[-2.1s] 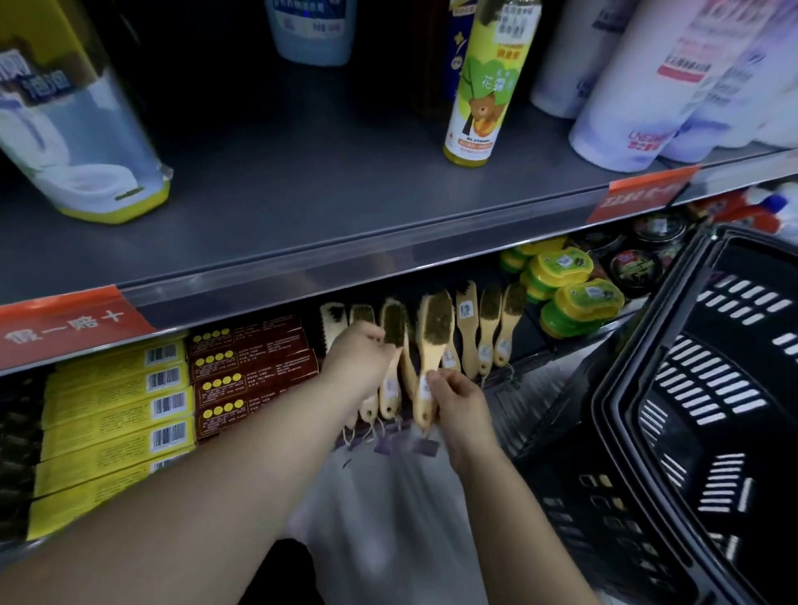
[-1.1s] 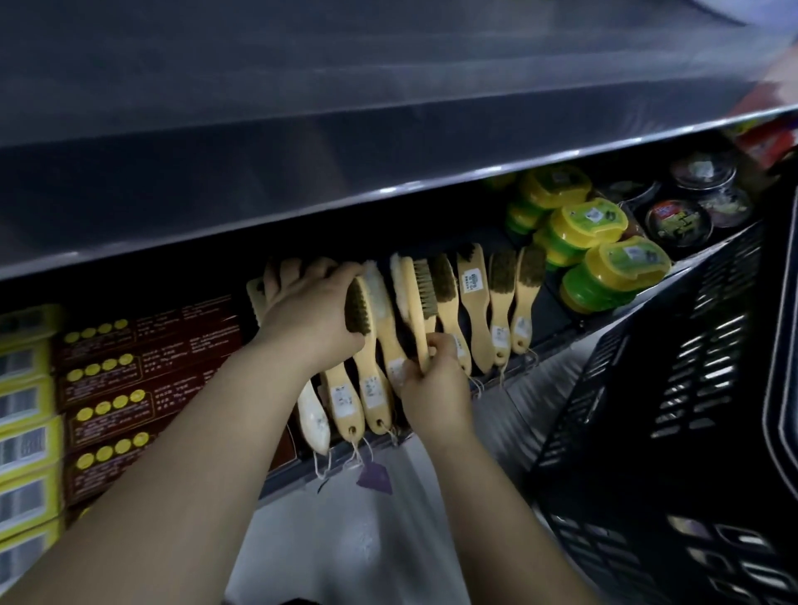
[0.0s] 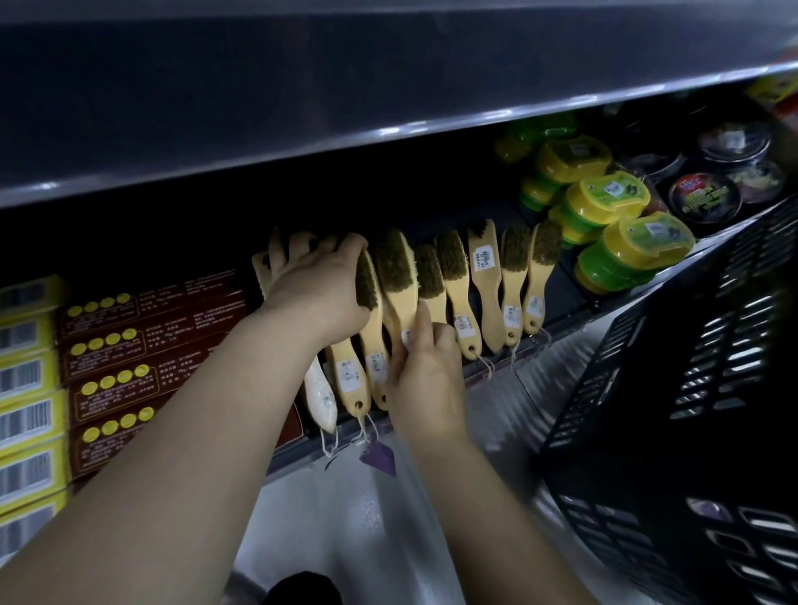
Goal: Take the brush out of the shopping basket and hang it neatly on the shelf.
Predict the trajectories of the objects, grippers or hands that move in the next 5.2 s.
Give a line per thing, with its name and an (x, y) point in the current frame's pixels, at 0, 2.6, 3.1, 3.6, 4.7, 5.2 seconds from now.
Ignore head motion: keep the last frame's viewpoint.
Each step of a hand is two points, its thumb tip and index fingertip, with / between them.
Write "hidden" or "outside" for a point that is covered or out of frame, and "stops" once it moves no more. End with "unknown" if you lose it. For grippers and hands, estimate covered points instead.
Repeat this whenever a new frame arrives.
wooden brush with brown bristles: (401, 299) (447, 311) stops
wooden brush with fluffy white head: hidden (704, 413) outside (683, 447) outside outside
wooden brush with brown bristles: hidden hidden outside outside (665, 464) (654, 474)
left hand: (363, 297)/(366, 234) outside outside outside outside outside
right hand: (397, 339)/(422, 294) (695, 492)/(708, 504) outside/(794, 400) (657, 452)/(647, 450) (635, 470)/(627, 461) (634, 508)/(627, 506)

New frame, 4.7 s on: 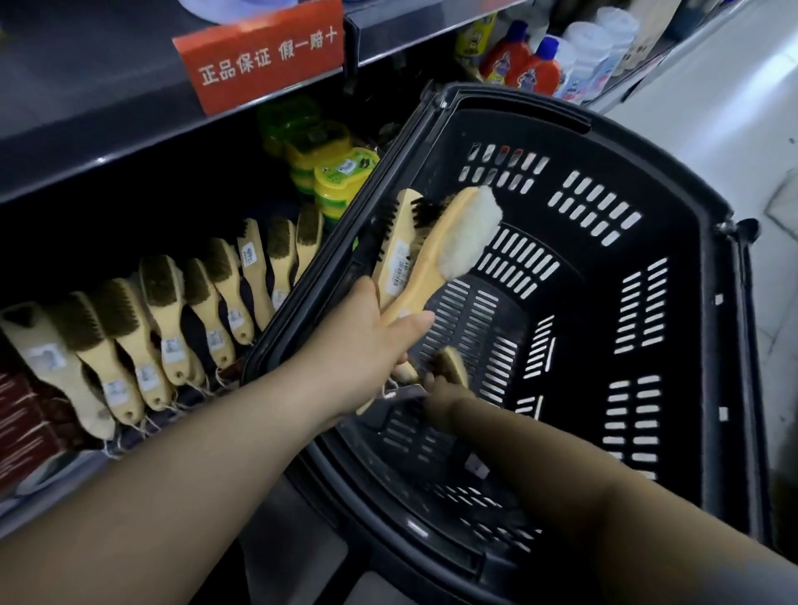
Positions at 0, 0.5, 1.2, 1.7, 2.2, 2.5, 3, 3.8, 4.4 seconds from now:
flat wooden brush with black bristles and pointed handle: (393, 274) (388, 280) (394, 286) (368, 248) (382, 257) (372, 230) (382, 261) (355, 228) (345, 219)
wooden brush with fluffy white head: (430, 268) (433, 273) (436, 254) (396, 231) (415, 243) (408, 227) (414, 255) (383, 216) (371, 209)
wooden brush with brown bristles: (451, 374) (437, 385) (503, 261) (491, 263) (461, 272) (506, 256) (460, 275) (421, 241) (414, 237)
left hand: (427, 300)/(407, 295) (448, 300)/(413, 310) (430, 265)/(431, 296) (399, 245)/(418, 266) (451, 293)/(422, 277) (423, 259)/(409, 251) (455, 290)/(439, 283) (423, 284)/(401, 249) (419, 278)/(392, 244)
right hand: (419, 388)/(427, 381) (412, 416)/(419, 415) (518, 281)/(484, 307) (462, 314)/(428, 293) (430, 338)/(437, 318) (480, 301)/(472, 289) (447, 310)/(448, 327) (418, 368)/(414, 359) (410, 407)/(399, 355)

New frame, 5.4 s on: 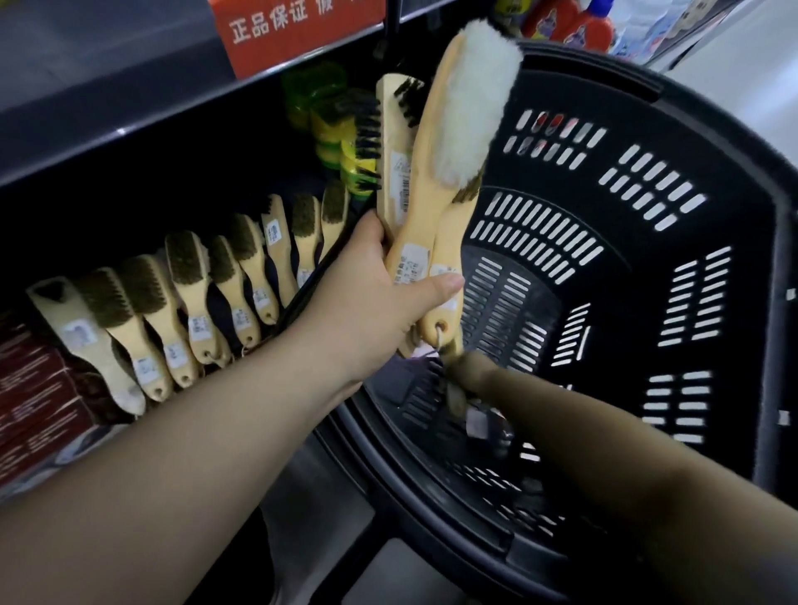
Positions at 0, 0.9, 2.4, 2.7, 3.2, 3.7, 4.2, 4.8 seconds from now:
flat wooden brush with black bristles and pointed handle: (397, 193) (85, 332) (26, 361) (25, 356) (66, 333) (42, 328) (53, 319) (129, 318)
wooden brush with fluffy white head: (433, 193) (69, 306) (18, 335) (15, 325) (62, 308) (34, 300) (43, 291) (244, 257)
wooden brush with brown bristles: (451, 243) (203, 339) (106, 359) (105, 355) (139, 337) (259, 250) (256, 256) (196, 265)
wooden brush with brown bristles: (455, 374) hidden (216, 274) (216, 278) (145, 289) stops
left hand: (456, 274)/(431, 230) (227, 410)/(221, 348) (124, 369)/(86, 356) (124, 364)/(84, 347) (157, 354)/(129, 333) (143, 337)/(105, 321) (155, 333)/(99, 320) (172, 322)/(168, 321)
right hand: (444, 357)/(444, 374) (232, 372)/(172, 382) (239, 290)/(246, 291) (231, 307)/(243, 291) (128, 336)/(124, 354) (257, 274)/(263, 262) (263, 279)/(261, 269) (257, 267)/(241, 272)

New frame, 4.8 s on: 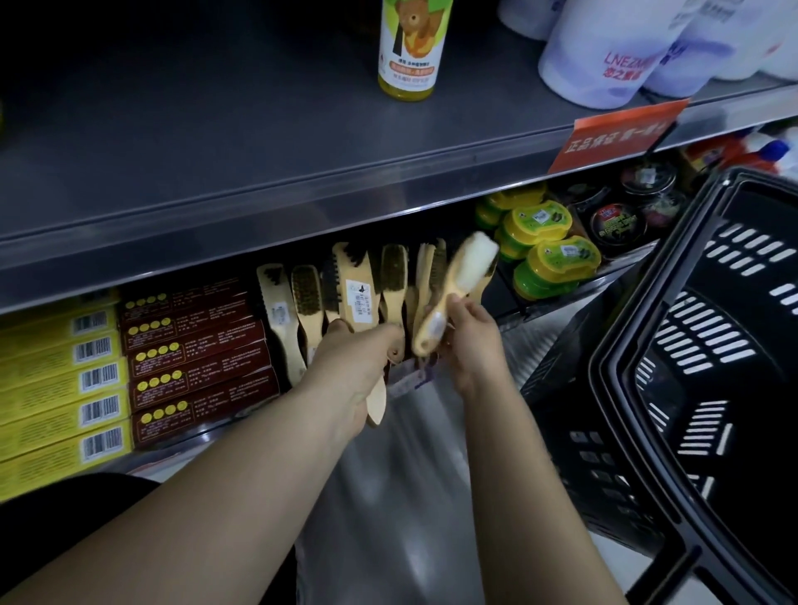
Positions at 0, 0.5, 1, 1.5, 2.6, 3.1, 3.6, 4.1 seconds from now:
flat wooden brush with black bristles and pointed handle: (362, 318) (406, 288) (429, 281) (483, 285) (473, 275) (466, 274) (460, 273) (456, 274)
wooden brush with fluffy white head: (454, 293) (451, 282) (451, 282) (451, 282) (444, 282) (441, 289) stops
wooden brush with brown bristles: (425, 287) (425, 287) (422, 297) (420, 304) (419, 296) (417, 301) (411, 299) (413, 291)
wooden brush with brown bristles: (394, 299) (394, 299) (394, 299) (380, 327) (376, 318) (375, 322) (372, 323) (371, 314)
left hand: (398, 331)/(382, 328) (406, 295)/(408, 292) (437, 289)/(429, 280) (446, 267)/(440, 232) (451, 271)/(448, 220) (454, 273)/(443, 224) (443, 264)/(437, 221) (431, 263)/(426, 217)
right hand: (448, 302)/(436, 302) (451, 296)/(460, 285) (445, 289)/(426, 293) (467, 306)/(462, 300) (461, 297)/(462, 288) (456, 293)/(455, 293) (462, 290)/(455, 290) (454, 292)/(465, 275)

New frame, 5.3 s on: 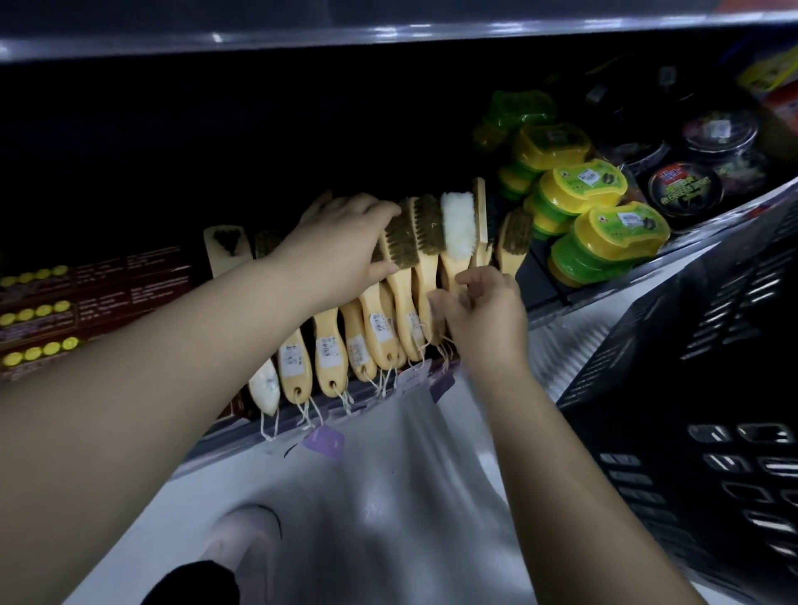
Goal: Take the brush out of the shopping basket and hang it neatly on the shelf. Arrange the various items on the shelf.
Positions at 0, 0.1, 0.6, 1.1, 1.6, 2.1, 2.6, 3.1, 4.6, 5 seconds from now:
left hand: (399, 257)/(401, 192) (394, 273)/(402, 206) (354, 350)/(373, 296) (206, 405)/(219, 322) (140, 448)/(111, 326) (38, 497)/outside outside outside outside unknown
right hand: (435, 287)/(455, 277) (453, 294)/(467, 281) (489, 313)/(487, 310) (459, 293)/(472, 278) (150, 400)/(192, 315) (26, 386)/(52, 299) outside outside outside outside

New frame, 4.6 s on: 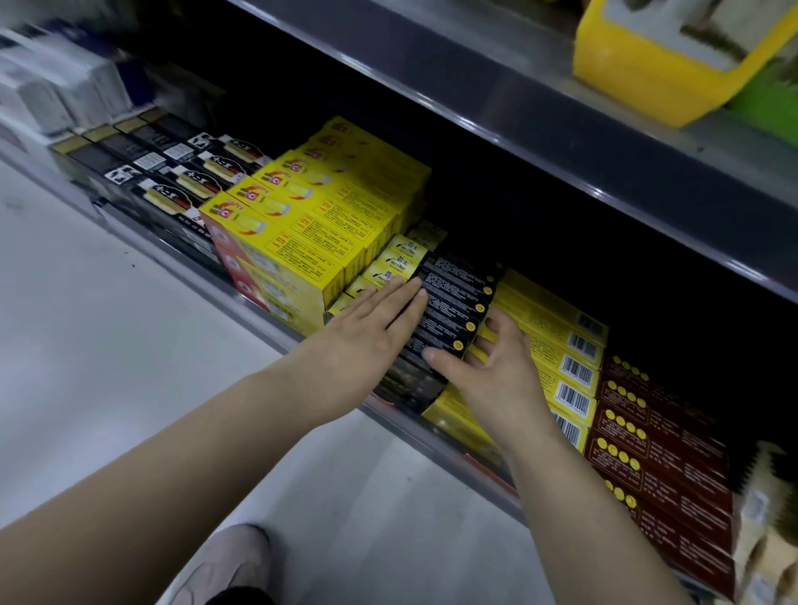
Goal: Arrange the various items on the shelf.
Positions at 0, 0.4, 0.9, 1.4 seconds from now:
left hand: (383, 337)/(433, 278) (276, 260)/(231, 150) (274, 257)/(241, 169) (260, 182)/(268, 154)
right hand: (421, 351)/(476, 295) (313, 301)/(372, 228) (296, 280)/(367, 220) (304, 290)/(366, 226)

